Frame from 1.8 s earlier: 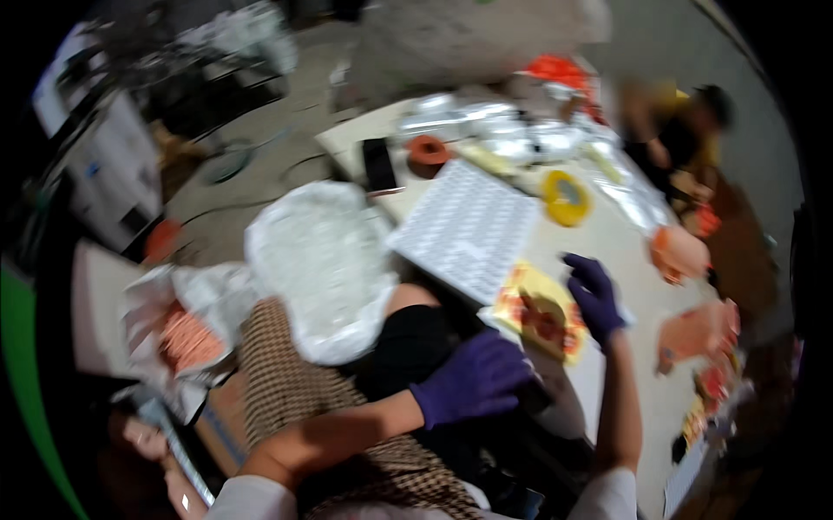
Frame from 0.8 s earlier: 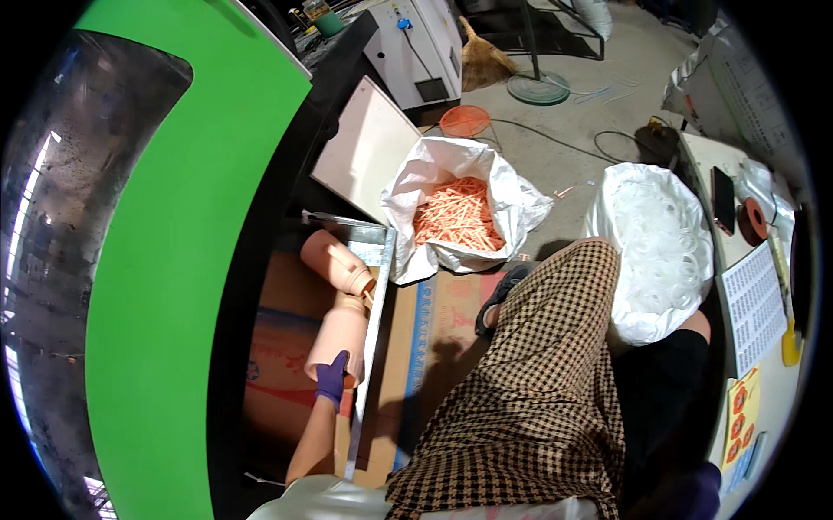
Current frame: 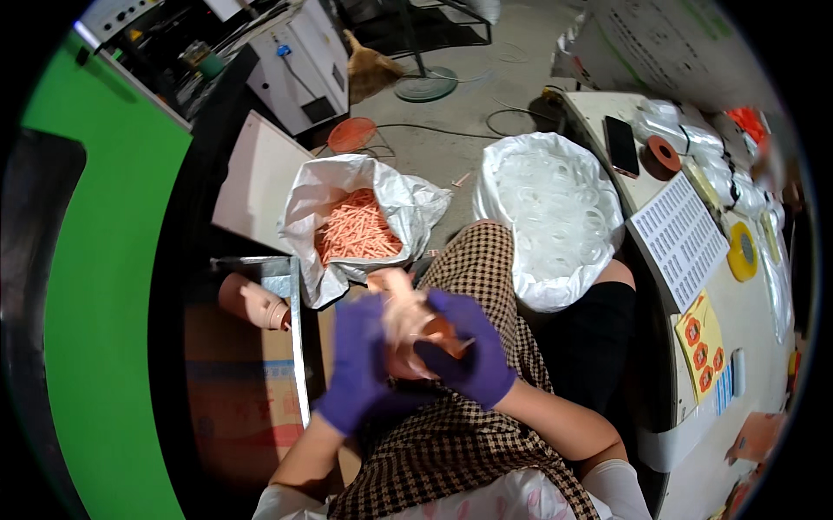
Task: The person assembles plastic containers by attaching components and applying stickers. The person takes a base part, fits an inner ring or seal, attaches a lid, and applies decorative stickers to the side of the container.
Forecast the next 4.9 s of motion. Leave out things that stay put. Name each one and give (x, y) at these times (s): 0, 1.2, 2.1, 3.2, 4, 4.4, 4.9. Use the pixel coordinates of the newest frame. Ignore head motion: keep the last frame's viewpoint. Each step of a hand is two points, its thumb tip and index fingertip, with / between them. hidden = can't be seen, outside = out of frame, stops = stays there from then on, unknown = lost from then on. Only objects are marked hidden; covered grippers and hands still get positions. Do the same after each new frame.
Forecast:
pink plastic jug with handle: (406, 328) (315, 215) (387, 302) (370, 292) (527, 292) (545, 304) (544, 305)
left hand: (414, 369)/(378, 305) (330, 233)/(271, 200) (409, 335)/(356, 269) (433, 346)/(420, 285) (505, 392)/(524, 396) (532, 393)/(544, 392) (524, 401)/(543, 391)
right hand: (418, 353)/(430, 296) (551, 273)/(546, 254) (449, 329)/(447, 311) (410, 348)/(408, 336) (706, 385)/(712, 382) (672, 337)/(675, 331) (593, 273)/(601, 265)

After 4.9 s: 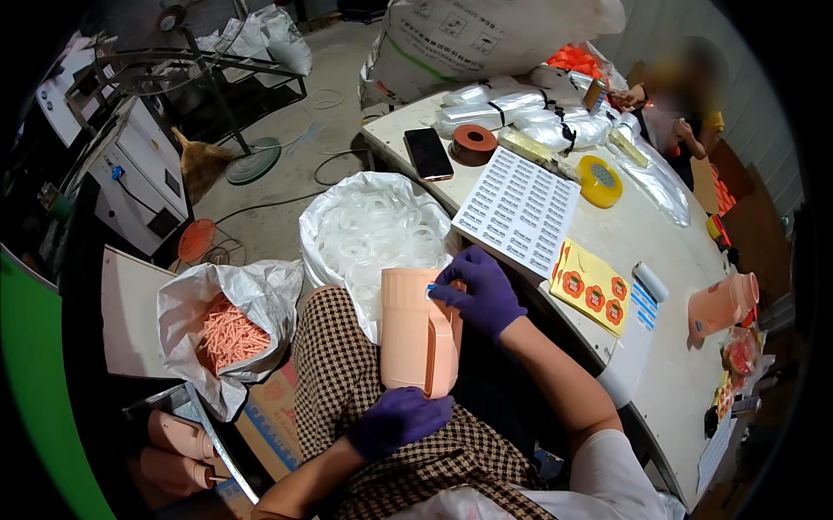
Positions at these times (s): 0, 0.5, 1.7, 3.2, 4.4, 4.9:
pink plastic jug with handle: (419, 331) (352, 367) (419, 386) (403, 350) stops
small knife with wrapped handle: (564, 170) (564, 170) (612, 189) (624, 315) stops
left hand: (435, 426)/(447, 411) (272, 316)/(269, 287) (466, 300)/(474, 273) (596, 336)/(608, 309) stops
right hand: (436, 292)/(443, 280) (457, 371)/(437, 369) (605, 195)/(605, 174) (622, 316)/(626, 307) (622, 321)/(625, 304) (617, 315)/(623, 308)

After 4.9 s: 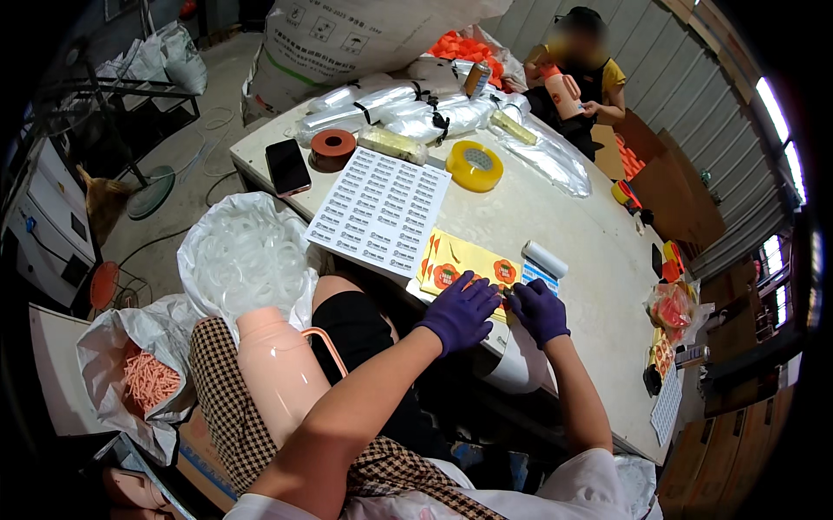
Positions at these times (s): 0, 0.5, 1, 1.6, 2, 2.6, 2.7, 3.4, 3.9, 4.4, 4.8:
pink plastic jug with handle: (282, 370) (282, 370) (282, 370) (282, 370) (282, 370) (295, 387) (299, 386) (296, 387) (303, 386) (295, 386) (296, 397)
small knife with wrapped handle: (510, 296) (510, 291) (513, 290) (506, 289) (586, 236) (324, 406) (309, 410) (313, 414) (308, 418) (341, 422) (407, 394)
orange flower sticker: (504, 270) (504, 270) (504, 270) (501, 270) (580, 208) (298, 391) (287, 393) (299, 393) (304, 396) (292, 397) (315, 423)
left hand: (490, 324)/(496, 295) (490, 325)/(497, 295) (491, 324)/(497, 296) (488, 324)/(495, 296) (489, 323)/(495, 294) (244, 323)/(242, 297) (251, 327)/(248, 302) (256, 361)/(250, 334) (306, 381)/(275, 332) (292, 405)/(241, 328) (257, 330)/(256, 335)
right hand: (510, 298)/(516, 290) (507, 291)/(513, 283) (506, 291)/(520, 264) (504, 294)/(503, 280) (584, 228)/(578, 214) (338, 417)/(308, 404) (328, 421)/(296, 409) (327, 420)/(298, 407) (322, 429)/(302, 407) (345, 432)/(325, 399) (400, 401)/(400, 374)

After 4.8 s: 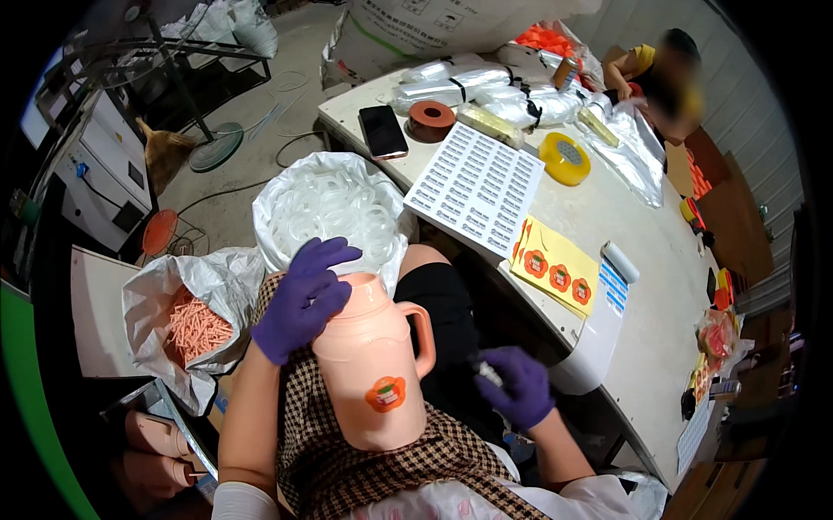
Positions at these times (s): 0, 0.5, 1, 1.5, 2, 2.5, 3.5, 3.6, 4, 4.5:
pink plastic jug with handle: (368, 364) (370, 370) (370, 370) (370, 370) (362, 365) (361, 363) (360, 360) (344, 375) (480, 326) (474, 314)
small knife with wrapped handle: (488, 373) (502, 234) (488, 233) (446, 289) (387, 362) (387, 348) (520, 222) (500, 234) stops
orange flower sticker: (385, 393) (407, 363) (407, 363) hidden hidden hidden hidden hidden hidden hidden
small black-print logo label: hidden hidden (479, 230) (433, 285) (372, 353) (375, 340) (384, 337) (376, 347) hidden hidden
left hand: (343, 290)/(338, 295) (415, 256)/(426, 231) (447, 255)/(464, 229) (384, 238)/(396, 213) (343, 312)/(348, 284) (361, 322)/(362, 288) (371, 337)/(358, 288) (367, 347)/(358, 298) (263, 404)/(260, 380) (180, 440)/(187, 449)
right hand: (476, 379)/(481, 352) (504, 241)/(507, 231) (490, 235)/(492, 230) (541, 211)/(535, 195) (402, 371)/(381, 357) (407, 359)/(386, 342) (507, 221)/(505, 186) (447, 257)/(443, 216) (512, 271)/(498, 245) (564, 240)/(554, 216)

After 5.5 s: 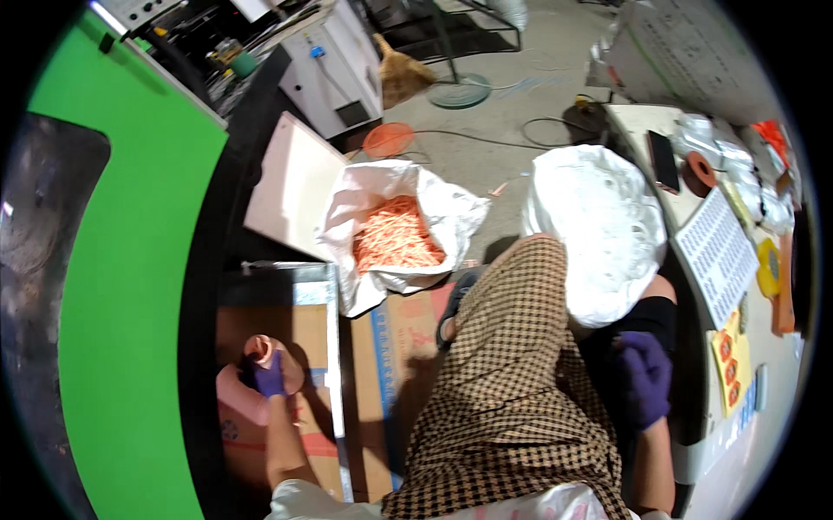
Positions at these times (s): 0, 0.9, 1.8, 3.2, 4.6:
pink plastic jug with handle: (275, 364) (455, 341) (455, 326) (457, 315) (474, 299)
left hand: (287, 347)/(267, 345) (512, 375)/(502, 336) (469, 338)/(449, 292) (517, 361)/(521, 309) (515, 353)/(517, 320)
right hand: (630, 356)/(625, 347) (488, 378)/(493, 362) (594, 249)/(593, 244) (508, 361)/(494, 345) (525, 366)/(519, 345)

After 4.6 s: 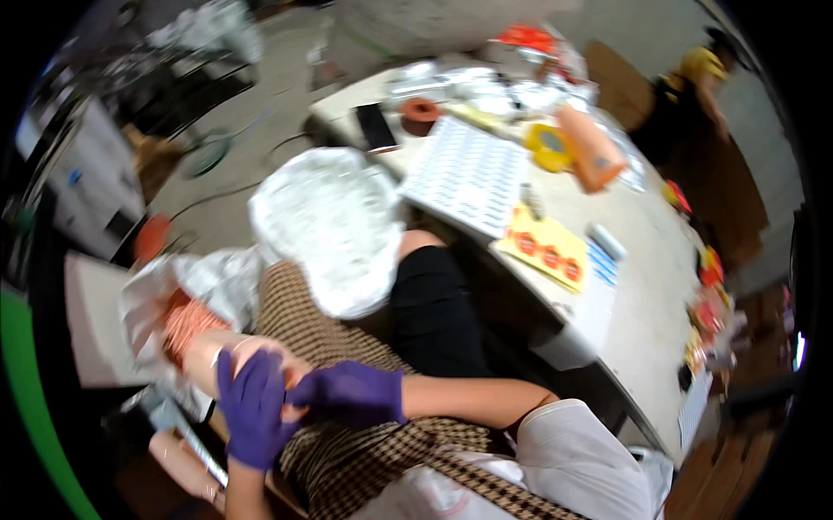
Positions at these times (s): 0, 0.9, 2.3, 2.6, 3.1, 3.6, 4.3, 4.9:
pink plastic jug with handle: (241, 368) (358, 329) (353, 347) (359, 358) (358, 344) stops
small knife with wrapped handle: (532, 201) (532, 201) (532, 201) (532, 201) (532, 201) (534, 185) (558, 261) (547, 250)
left hand: (303, 394)/(279, 369) (361, 415)/(391, 413) (320, 275)/(342, 243) (325, 285)/(346, 268) (317, 280)/(311, 253) (509, 289)/(523, 267) (495, 291)/(534, 268) (494, 295)/(527, 272)
right hand: (310, 405)/(294, 390) (588, 279)/(592, 278) (473, 357)/(469, 348) (529, 245)/(540, 233) (532, 248)/(547, 224) (522, 199)/(526, 185) (546, 274)/(546, 260) (540, 266)/(537, 251)

